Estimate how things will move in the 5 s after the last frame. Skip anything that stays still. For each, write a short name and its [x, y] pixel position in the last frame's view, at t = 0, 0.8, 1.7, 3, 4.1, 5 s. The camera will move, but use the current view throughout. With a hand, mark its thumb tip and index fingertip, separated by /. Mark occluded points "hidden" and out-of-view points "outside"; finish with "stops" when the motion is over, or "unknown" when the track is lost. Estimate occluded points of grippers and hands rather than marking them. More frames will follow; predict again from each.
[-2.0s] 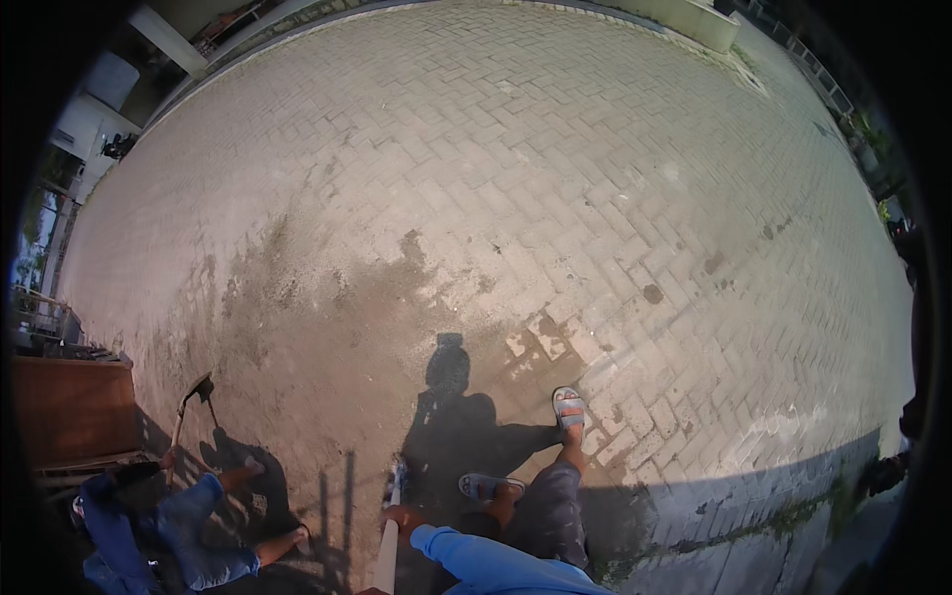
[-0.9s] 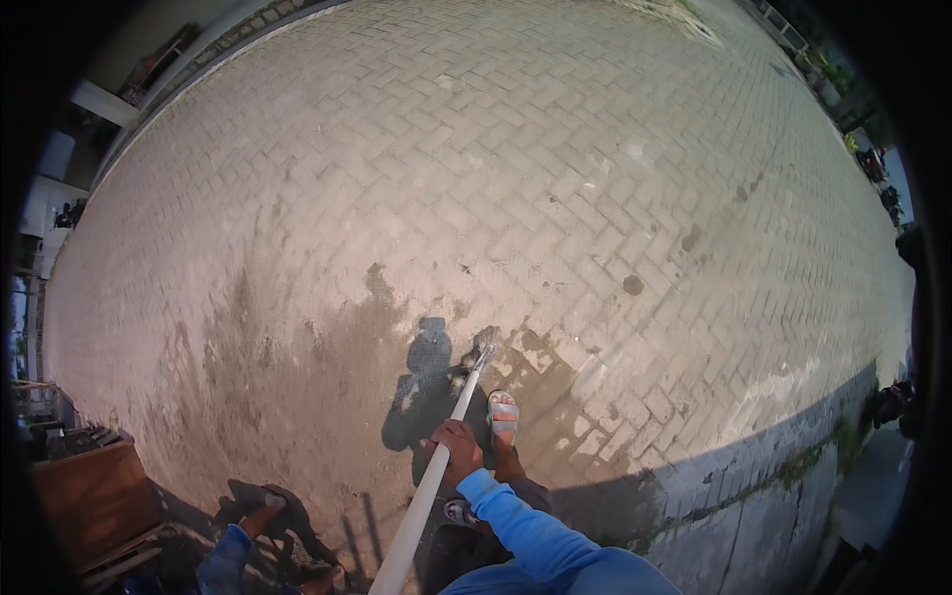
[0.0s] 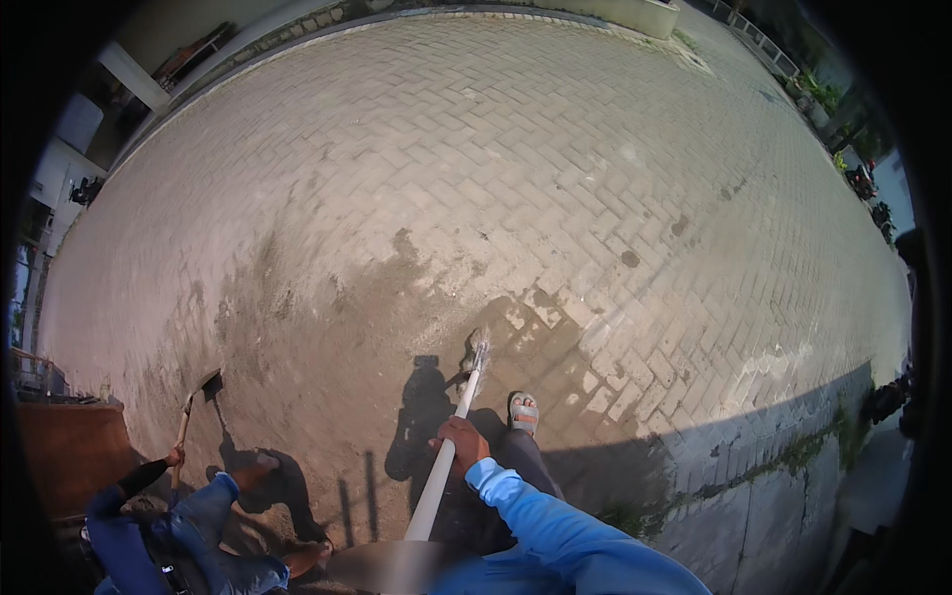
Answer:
broom with a long white handle: [460, 416] [511, 411] [497, 529] outside [494, 489] [645, 212]
left hand: outside outside outside outside outside [679, 275]/[679, 265]
right hand: [433, 447]/[441, 444] [470, 454]/[479, 452] [462, 521]/[470, 520] [467, 585]/[474, 581] [435, 505]/[448, 493] [813, 192]/[797, 200]

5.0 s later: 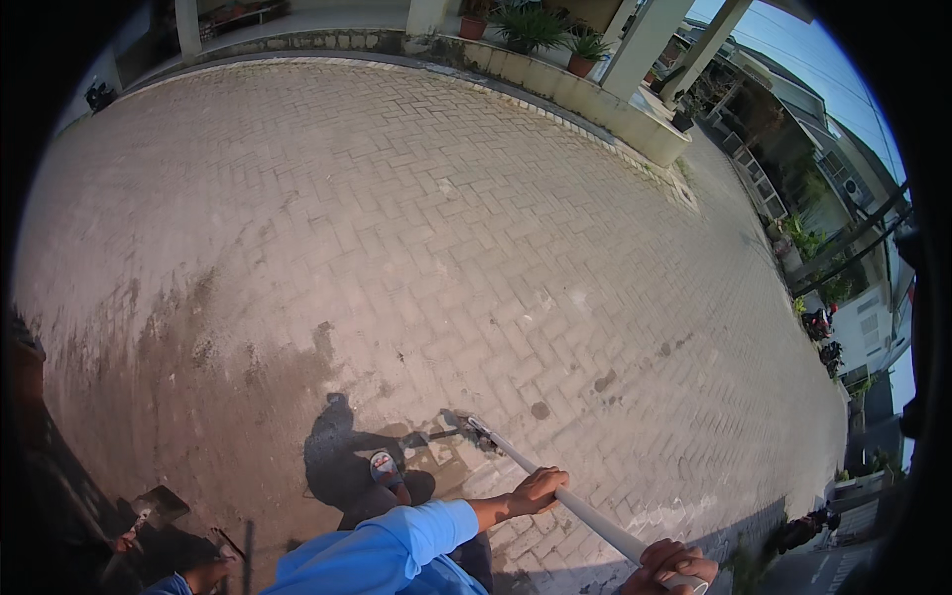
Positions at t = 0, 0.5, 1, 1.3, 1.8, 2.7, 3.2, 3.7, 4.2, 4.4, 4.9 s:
broom with a long white handle: [528, 466] [503, 406] [523, 396] [437, 442] [404, 480] [479, 430] [417, 406] [494, 368] [295, 457] [356, 456] [303, 495]
left hand: [557, 496]/[560, 489] [497, 437]/[496, 430] [544, 431]/[543, 425] [482, 467]/[477, 458] [471, 494]/[466, 486] [511, 463]/[514, 458] [444, 449]/[440, 439] [529, 409]/[527, 399] [359, 479]/[354, 470] [425, 483]/[421, 473] [357, 514]/[353, 505]
right hand: [673, 578]/[665, 556] [605, 420]/[595, 422] [702, 432]/[675, 440] [625, 446]/[604, 461] [667, 501]/[637, 511] [669, 551]/[652, 543] [609, 407]/[592, 418] [729, 401]/[703, 406] [475, 423]/[456, 440] [640, 497]/[600, 506] [483, 483]/[457, 493]

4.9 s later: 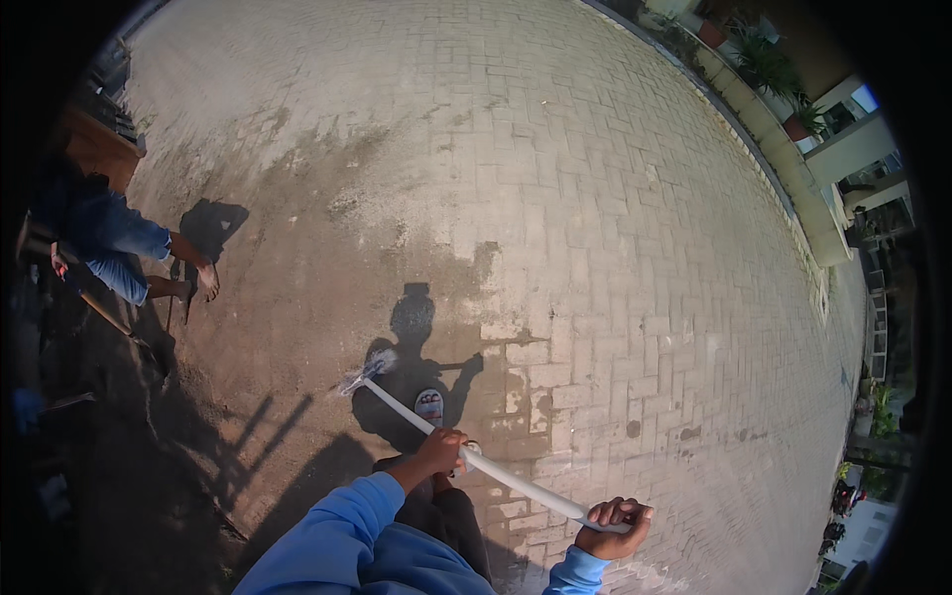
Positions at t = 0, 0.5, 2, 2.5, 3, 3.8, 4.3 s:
broom with a long white handle: [433, 431] [552, 471] [413, 538] [302, 526] [544, 476] [554, 440] [563, 394]
left hand: [461, 460]/[462, 450] [563, 499]/[566, 491] [450, 565]/[450, 559] [349, 534]/[347, 528] [543, 510]/[550, 506] [546, 478]/[544, 471] [544, 436]/[549, 426]
right hand: [656, 516]/[628, 514] outside outside [490, 584]/[467, 583] outside [736, 564]/[717, 564] [727, 509]/[706, 513]

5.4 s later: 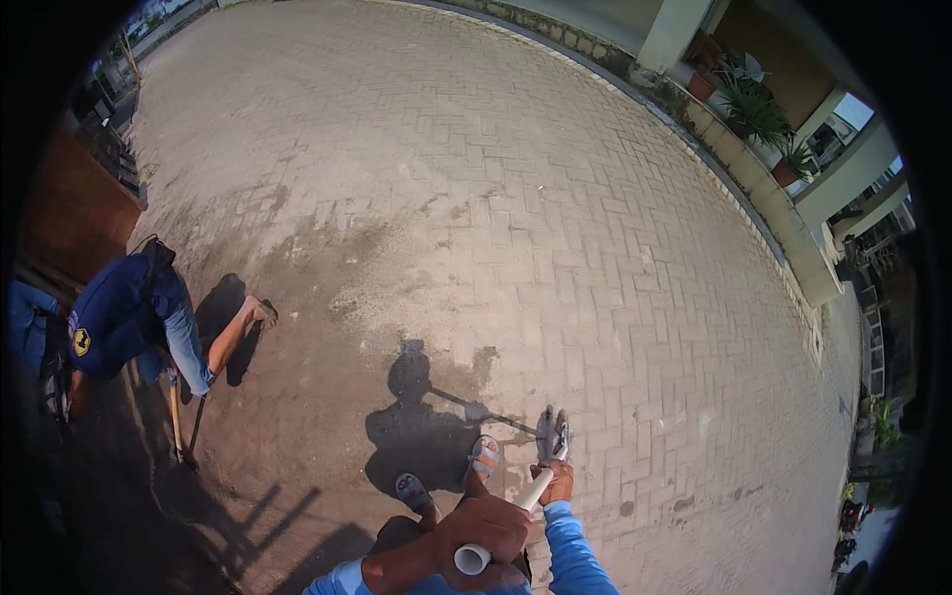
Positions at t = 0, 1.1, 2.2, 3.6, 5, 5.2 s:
broom with a long white handle: [544, 477] [388, 436] [289, 505] [225, 559] outside [374, 553]
left hand: [526, 571]/[496, 561] [310, 579]/[293, 564] outside outside outside outside
right hand: [531, 469]/[540, 463] [385, 461]/[386, 454] [312, 520]/[312, 505] [265, 555]/[268, 548] [370, 575]/[376, 566] [389, 542]/[395, 534]

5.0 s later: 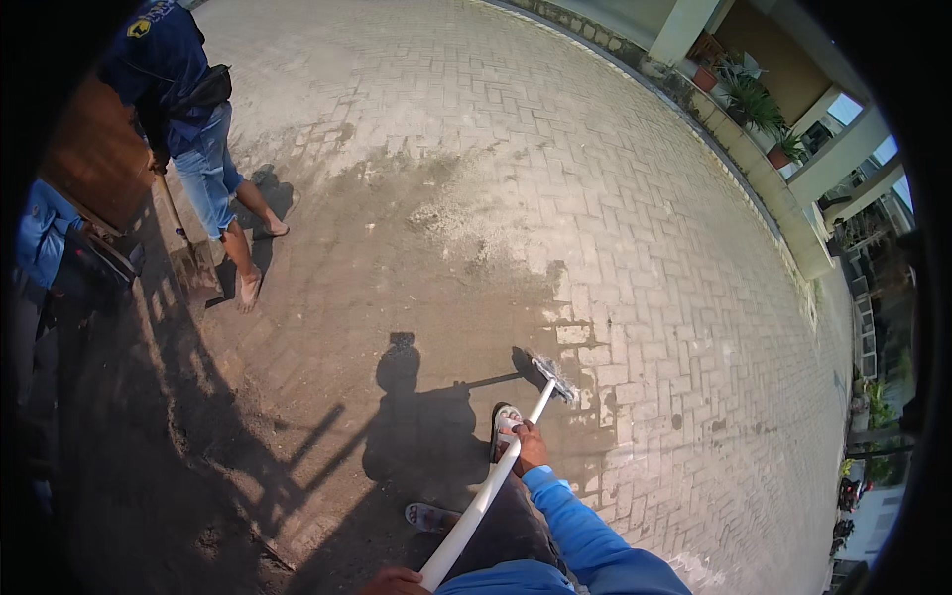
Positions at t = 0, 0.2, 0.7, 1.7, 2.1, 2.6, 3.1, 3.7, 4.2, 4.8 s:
broom with a long white handle: [530, 424] [536, 383] [527, 282] [620, 189] [638, 193] [634, 178] [612, 179] [581, 191] [517, 254] [542, 263]
left hand: outside [519, 512]/[497, 515] [578, 337]/[556, 324] [674, 135]/[659, 141] [683, 150]/[676, 153] [685, 127]/[677, 134] [686, 117]/[677, 127] [683, 134]/[673, 147] [605, 216]/[593, 236] [583, 253]/[560, 280]
right hand: [496, 451]/[505, 436] [504, 418]/[510, 408] [476, 356]/[482, 342] [568, 236]/[569, 236] [588, 243]/[591, 245] [590, 231]/[596, 233] [569, 252]/[569, 245] [531, 266]/[532, 265] [467, 326]/[465, 321] [504, 334]/[506, 332]

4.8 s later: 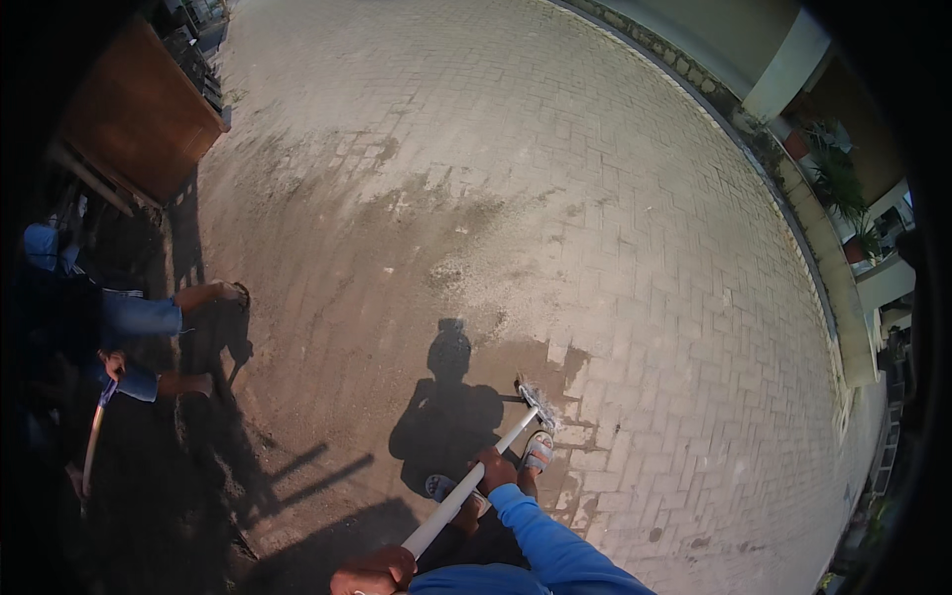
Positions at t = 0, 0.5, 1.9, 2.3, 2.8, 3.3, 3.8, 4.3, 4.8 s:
broom with a long white handle: [497, 451] [352, 463] [713, 377] [730, 317] [642, 352] [668, 353] [538, 414] [533, 431] [584, 463]
left hand: outside outside [654, 419]/[653, 372] [709, 366]/[713, 356] [612, 409]/[604, 398] [673, 396]/[666, 389] [553, 445]/[547, 438] [558, 461]/[558, 452] [608, 496]/[610, 488]
right hand: [464, 470]/[468, 466] [336, 491]/[340, 485] [711, 370]/[712, 381] [876, 444]/[860, 445] [815, 421]/[798, 433] [821, 472]/[809, 467] [775, 475]/[753, 483] [757, 499]/[741, 514] [795, 572]/[783, 581]

